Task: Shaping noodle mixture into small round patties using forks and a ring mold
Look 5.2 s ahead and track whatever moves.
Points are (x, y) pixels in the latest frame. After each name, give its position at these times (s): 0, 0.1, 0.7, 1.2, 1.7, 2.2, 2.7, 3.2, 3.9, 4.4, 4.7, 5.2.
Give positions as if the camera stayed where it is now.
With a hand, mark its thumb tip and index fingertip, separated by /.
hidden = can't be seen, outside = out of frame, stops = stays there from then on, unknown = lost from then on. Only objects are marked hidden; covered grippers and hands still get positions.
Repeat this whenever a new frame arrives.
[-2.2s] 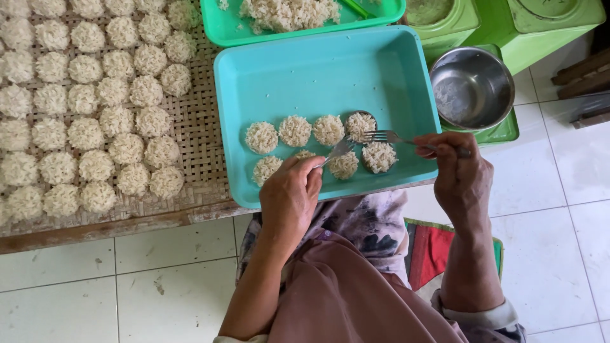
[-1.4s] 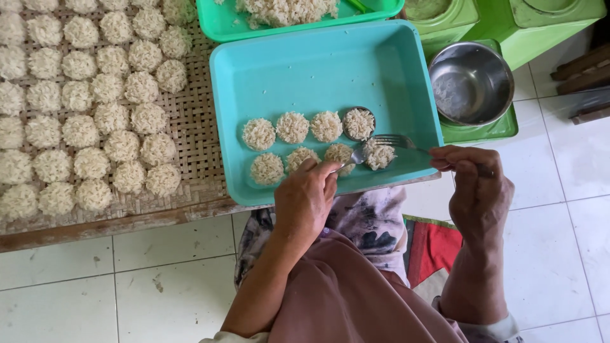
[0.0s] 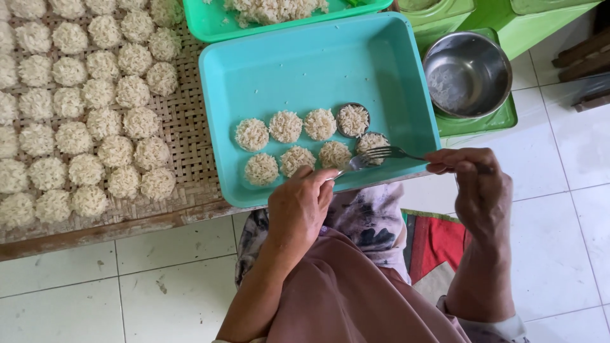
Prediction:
small metal fork: (345, 170) (345, 169) (351, 170) (355, 171) (360, 169) (343, 161) (337, 161) (339, 168) (339, 166) (346, 170) (348, 169) (273, 75)
large metal fork: (417, 158) (430, 157) (430, 162) (437, 158) (430, 166) (430, 155) (423, 155) (423, 165) (422, 158) (410, 169) (409, 162) (407, 44)
left hand: (329, 184)/(333, 171) (328, 183)/(333, 172) (333, 184)/(337, 173) (338, 186)/(342, 174) (343, 183)/(346, 171) (328, 179)/(331, 164) (321, 180)/(322, 166) (324, 184)/(326, 174) (326, 182)/(327, 170) (331, 185)/(336, 175) (333, 185)/(335, 173) (258, 99)/(257, 84)
right hand: (461, 162)/(451, 159) (479, 160)/(469, 160) (474, 169)/(464, 166) (474, 159)/(465, 161) (463, 169)/(457, 168) (464, 163)/(456, 161) (464, 167)/(455, 163) (458, 169)/(446, 167) (453, 165)/(447, 163) (444, 174)/(432, 179) (435, 170)/(432, 169) (468, 39)/(458, 35)

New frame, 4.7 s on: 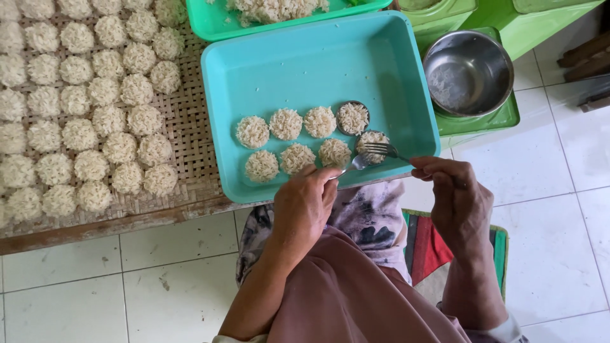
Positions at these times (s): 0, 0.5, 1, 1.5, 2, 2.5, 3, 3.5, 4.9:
small metal fork: (348, 169) (273, 76) outside outside (312, 71) (323, 114) (342, 161) (357, 156) (347, 164)
large metal fork: (409, 161) (404, 43) outside outside (407, 51) (407, 101) (422, 142) (416, 151) (429, 138)
small clump of noodle mixture: hidden hidden hidden outside (341, 51) (352, 99) hidden hidden hidden
left hand: (333, 184)/(336, 172) (259, 99)/(258, 84) (246, 8)/(255, 22) (255, 2)/outside (294, 89)/(296, 78) (307, 130)/(311, 118) (324, 176)/(330, 163) (339, 169)/(345, 157) (331, 179)/(334, 167)
right hand: (435, 169)/(432, 168) (463, 38)/(454, 34) outside outside (461, 32)/(450, 39) (457, 98)/(444, 99) (455, 151)/(447, 147) (440, 170)/(437, 161) (481, 139)/(469, 137)

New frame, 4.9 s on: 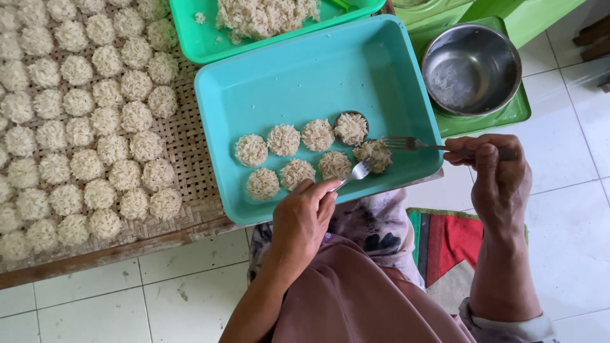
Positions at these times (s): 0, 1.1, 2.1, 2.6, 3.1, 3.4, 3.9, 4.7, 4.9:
small metal fork: (348, 179) (352, 183) (348, 179) (349, 177) (356, 162) (354, 161) (336, 171) (342, 173) (325, 164)
large metal fork: (434, 147) (437, 161) (428, 159) (432, 161) (422, 154) (429, 154) (413, 153) (412, 166) (419, 161)
left hand: (333, 195)/(335, 182) (336, 203)/(337, 188) (332, 197)/(336, 186) (335, 195)/(337, 181) (341, 178)/(342, 165) (340, 177)/(341, 164) (322, 189)/(324, 176) (328, 193)/(330, 178) (311, 185)/(311, 168)
right hand: (489, 147)/(477, 143) (499, 170)/(487, 161) (473, 166)/(463, 158) (479, 169)/(467, 163) (453, 161)/(450, 157) (463, 158)/(458, 157) (443, 163)/(442, 159) (446, 172)/(444, 169) (457, 166)/(454, 163)

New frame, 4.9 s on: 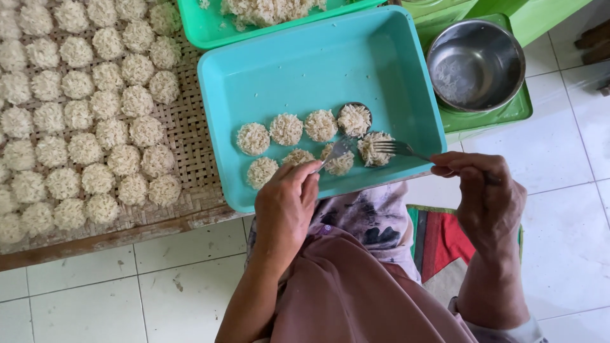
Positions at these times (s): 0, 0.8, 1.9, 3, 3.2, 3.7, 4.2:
small metal fork: (330, 158) (342, 166) (351, 159) (356, 157) (342, 148) (325, 157) (328, 162)
large metal fork: (425, 158) (421, 156) (427, 150) (441, 144) (427, 145) (409, 154) (410, 168)
left hand: (315, 180)/(315, 162) (328, 182)/(330, 171) (336, 174)/(338, 163) (344, 171)/(345, 158) (327, 169)/(328, 154) (314, 176)/(314, 160) (313, 183)/(313, 168)
right hand: (463, 164)/(460, 161) (461, 165)/(455, 159) (465, 164)/(459, 156) (480, 152)/(472, 152) (463, 152)/(456, 151) (441, 160)/(437, 160) (442, 175)/(439, 173)

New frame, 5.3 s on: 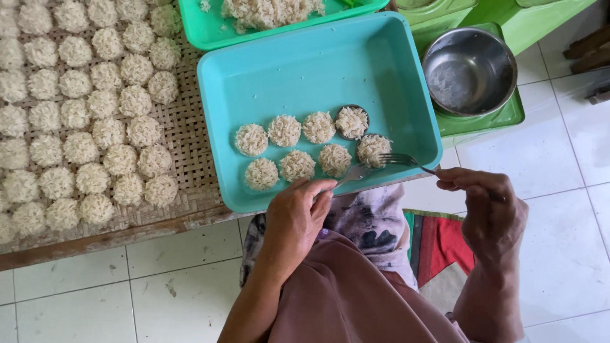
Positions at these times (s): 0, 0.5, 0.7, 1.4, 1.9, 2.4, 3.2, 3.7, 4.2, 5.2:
small metal fork: (343, 180) (347, 175) (352, 176) (354, 173) (348, 174) (351, 170) (323, 140) (328, 145) (304, 45) outside
large metal fork: (429, 171) (437, 166) (425, 167) (444, 160) (439, 160) (428, 162) (400, 129) (409, 120) outside outside
left hand: (328, 195)/(330, 184) (331, 192)/(333, 180) (335, 192)/(337, 181) (341, 190)/(348, 177) (332, 191)/(335, 178) (335, 187)/(340, 173) (309, 157)/(314, 146) (314, 163)/(314, 150) (290, 62)/(289, 52) outside
right hand: (470, 184)/(465, 180) (477, 179)/(474, 173) (465, 185)/(454, 182) (477, 173)/(462, 174) (484, 177)/(481, 175) (470, 183)/(465, 181) (433, 134)/(422, 139) (455, 121)/(446, 122) outside outside

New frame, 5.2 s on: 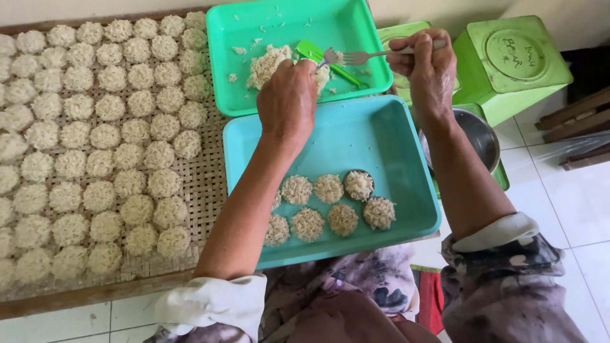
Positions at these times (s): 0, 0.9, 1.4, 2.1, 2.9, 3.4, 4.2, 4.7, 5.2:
small metal fork: (323, 63) (340, 204) (337, 204) (336, 198) (336, 198) (330, 209) (332, 219) (329, 215) (334, 211)
large metal fork: (386, 52) (409, 203) (413, 204) (407, 210) (387, 195) (403, 200) (407, 213) (406, 206) (398, 200)
left hand: (309, 77)/(310, 73) (326, 222)/(330, 210) (325, 221)/(329, 210) (325, 213)/(329, 203) (322, 212)/(327, 202) (315, 226)/(322, 213) (321, 235)/(325, 224) (317, 231)/(322, 220) (322, 229)/(326, 217)
right hand: (423, 35)/(413, 42) (450, 207)/(433, 209) (452, 208)/(434, 210) (446, 211)/(428, 214) (408, 206)/(398, 209) (441, 201)/(423, 205) (438, 215)/(426, 218) (435, 214)/(425, 214) (421, 209)/(414, 209)

